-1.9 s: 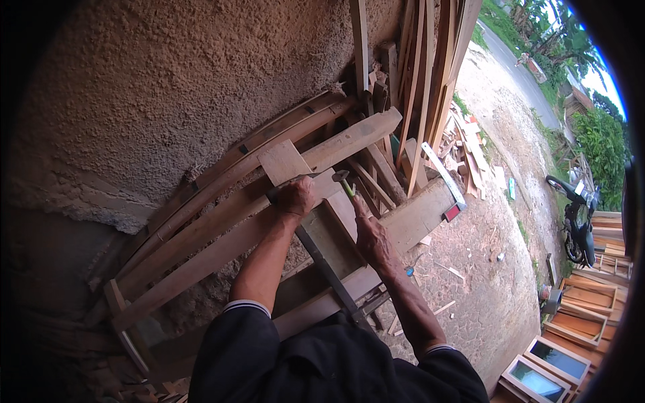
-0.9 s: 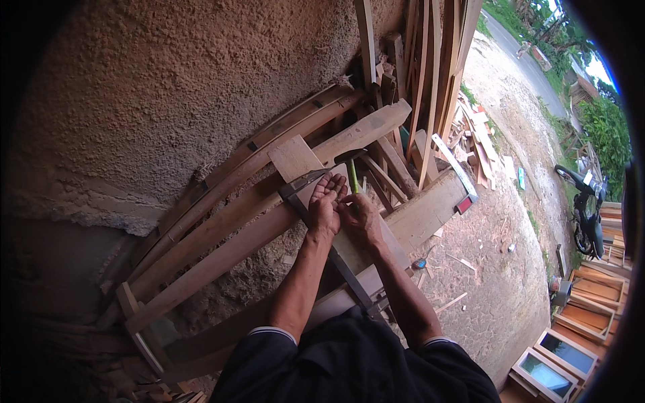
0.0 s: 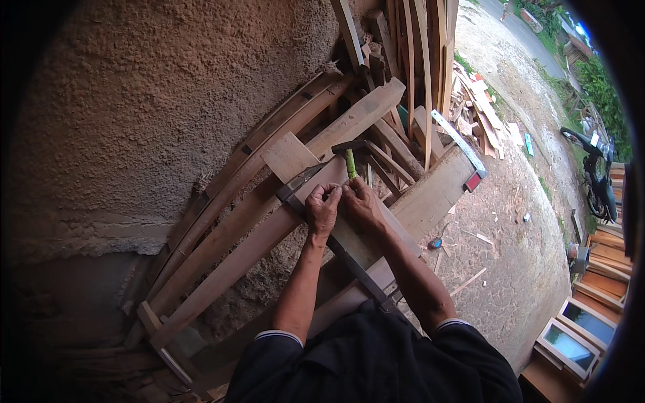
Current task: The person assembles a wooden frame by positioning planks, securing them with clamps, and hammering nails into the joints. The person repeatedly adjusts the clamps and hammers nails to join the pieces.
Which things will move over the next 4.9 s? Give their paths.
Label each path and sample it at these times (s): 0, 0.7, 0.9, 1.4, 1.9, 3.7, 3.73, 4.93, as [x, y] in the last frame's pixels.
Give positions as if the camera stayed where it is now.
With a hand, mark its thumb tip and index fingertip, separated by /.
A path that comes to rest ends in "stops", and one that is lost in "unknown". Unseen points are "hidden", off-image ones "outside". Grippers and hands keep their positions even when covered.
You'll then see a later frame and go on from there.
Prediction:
green-handled hammer: [351, 164] [387, 182] [385, 181] [360, 186] [352, 184] [359, 178] [362, 178] [357, 156]
left hand: [337, 187]/[339, 189] [333, 179]/[332, 178] [334, 179]/[332, 179] [336, 182]/[332, 182] [337, 181]/[334, 182] [316, 181]/[318, 174] [319, 184]/[320, 175] [341, 185]/[338, 179]
right hand: [345, 187]/[345, 190] [379, 211]/[379, 199] [381, 214]/[381, 196] [376, 220]/[370, 193] [377, 221]/[367, 193] [371, 214]/[364, 189] [368, 214]/[362, 191] [351, 185]/[352, 181]

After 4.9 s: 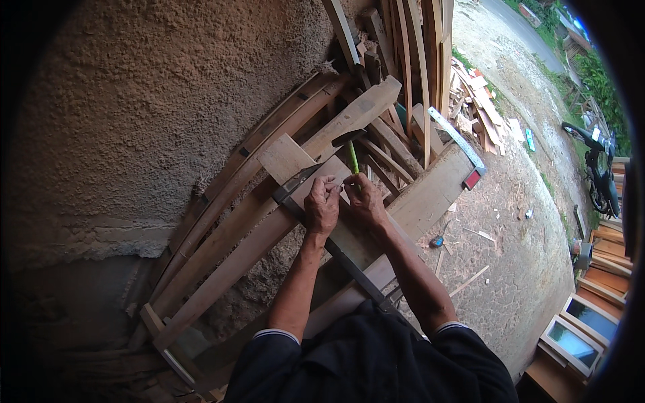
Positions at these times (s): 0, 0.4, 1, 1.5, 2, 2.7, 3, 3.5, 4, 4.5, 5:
green-handled hammer: [353, 156] [349, 158] [364, 164] [369, 169] [351, 181] [347, 174] [349, 174] [348, 179] [351, 178] [432, 195] [430, 197]
left hand: [337, 186]/[334, 180] [334, 186]/[331, 179] [327, 176]/[326, 175] [329, 177]/[328, 176] [330, 177]/[329, 175] [315, 178]/[312, 176] [314, 178]/[312, 177] [315, 179]/[312, 178] [317, 176]/[313, 177] [332, 170]/[319, 166] [340, 237]/[325, 220]
right hand: [346, 186]/[348, 181] [344, 186]/[347, 182] [354, 188]/[355, 173] [371, 205]/[375, 175] [370, 215]/[360, 188] [368, 210]/[360, 183] [368, 210]/[362, 183] [371, 215]/[360, 186] [373, 213]/[360, 182] [430, 205]/[436, 189] [430, 203]/[436, 187]

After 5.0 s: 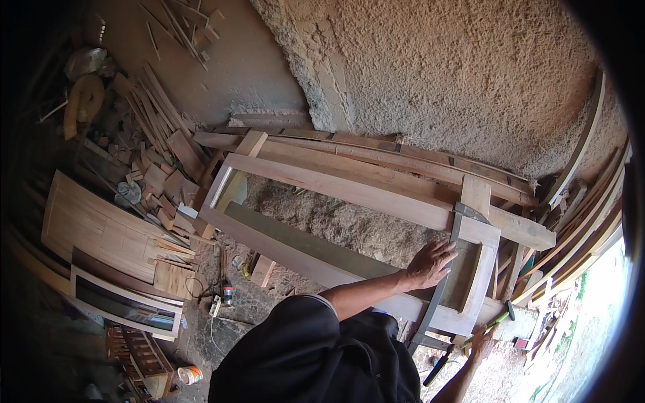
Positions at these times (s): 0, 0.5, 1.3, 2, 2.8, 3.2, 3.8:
long metal bar clamp: [440, 284] [430, 308] [434, 301] [423, 326] [418, 316] [419, 310] [413, 326]
left hand: [448, 271]/[455, 252] [443, 308]/[455, 285] [448, 304]/[458, 285] [435, 303]/[448, 287] [426, 311]/[421, 322] [421, 306]/[417, 314] [428, 307]/[418, 316]
right hand: [486, 327]/[498, 325] [440, 361]/[436, 351] [434, 359]/[443, 350] [426, 358]/[431, 346] [420, 352]/[428, 341] [426, 358]/[428, 347] [427, 363]/[425, 356]

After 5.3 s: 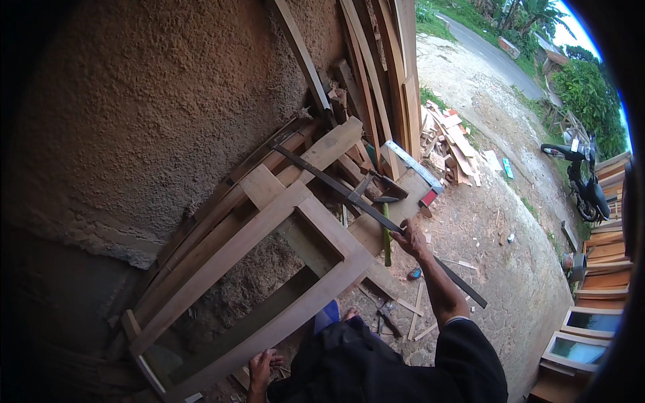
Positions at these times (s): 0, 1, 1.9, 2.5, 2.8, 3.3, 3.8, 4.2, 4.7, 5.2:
rectangular wooden frame: [247, 290] [217, 325] [218, 336] [111, 333] [165, 276] [229, 286] [245, 283] [255, 285] [239, 288] [239, 293]
left hand: [266, 349]/[275, 351] [240, 360]/[254, 353] [200, 395]/[198, 373] unknown
right hand: [392, 234]/[403, 226] [241, 242]/[236, 231] [217, 333]/[230, 308] [213, 402]/[192, 340] [268, 318]/[265, 270] [299, 301]/[295, 304] [294, 302]/[289, 311] [308, 307]/[309, 314] [349, 289]/[348, 293] [336, 293]/[342, 296]

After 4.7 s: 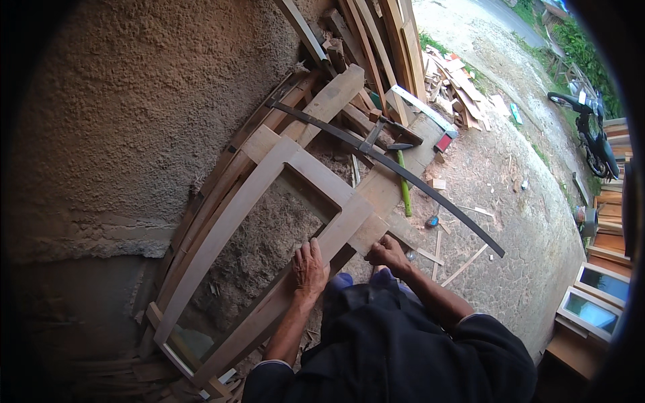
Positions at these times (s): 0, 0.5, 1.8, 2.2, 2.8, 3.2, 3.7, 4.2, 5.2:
long metal bar clamp: [383, 159] [383, 159] [365, 169] [345, 239] [344, 254] [343, 261] [337, 259] [337, 257] [342, 268]
left hand: [328, 265]/[313, 238] [325, 265]/[312, 240] [372, 263]/[364, 247] [349, 238]/[366, 236] [358, 258]/[367, 259] [354, 261]/[365, 267] [343, 256]/[352, 262] [354, 258]/[354, 270] [352, 262]/[356, 274]
right hand: [371, 245]/[370, 248] [358, 250]/[364, 253] [419, 234]/[431, 237] [408, 314]/[420, 314] [405, 321]/[415, 320] [396, 322]/[406, 322] [393, 325]/[402, 325] [408, 298]/[421, 281] [413, 276]/[408, 278]

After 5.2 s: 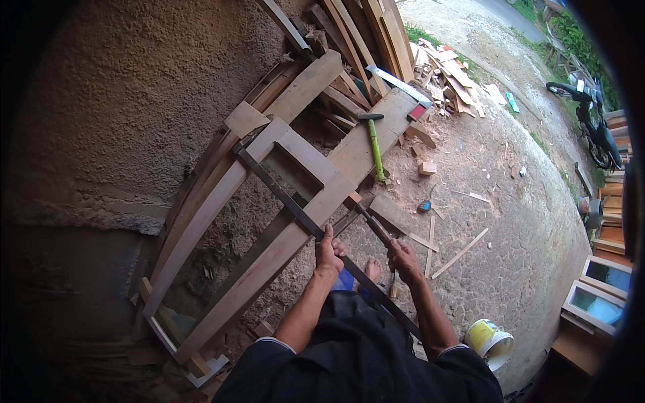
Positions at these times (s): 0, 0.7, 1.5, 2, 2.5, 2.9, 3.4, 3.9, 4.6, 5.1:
long metal bar clamp: [319, 233] [310, 219] [309, 218] [315, 223] stops
left hand: [325, 224]/[331, 238] [377, 206]/[362, 198] [376, 205]/[360, 204] [312, 149]/[305, 133] [259, 134]/[250, 138] stops
right hand: [391, 242]/[387, 245] [378, 237]/[384, 227] [368, 232]/[381, 224] [372, 232]/[380, 219] [372, 237]/[382, 238] [372, 235]/[381, 225] [373, 232]/[381, 225] [375, 236]/[382, 226] [374, 244]/[376, 243] [378, 244]/[383, 242]

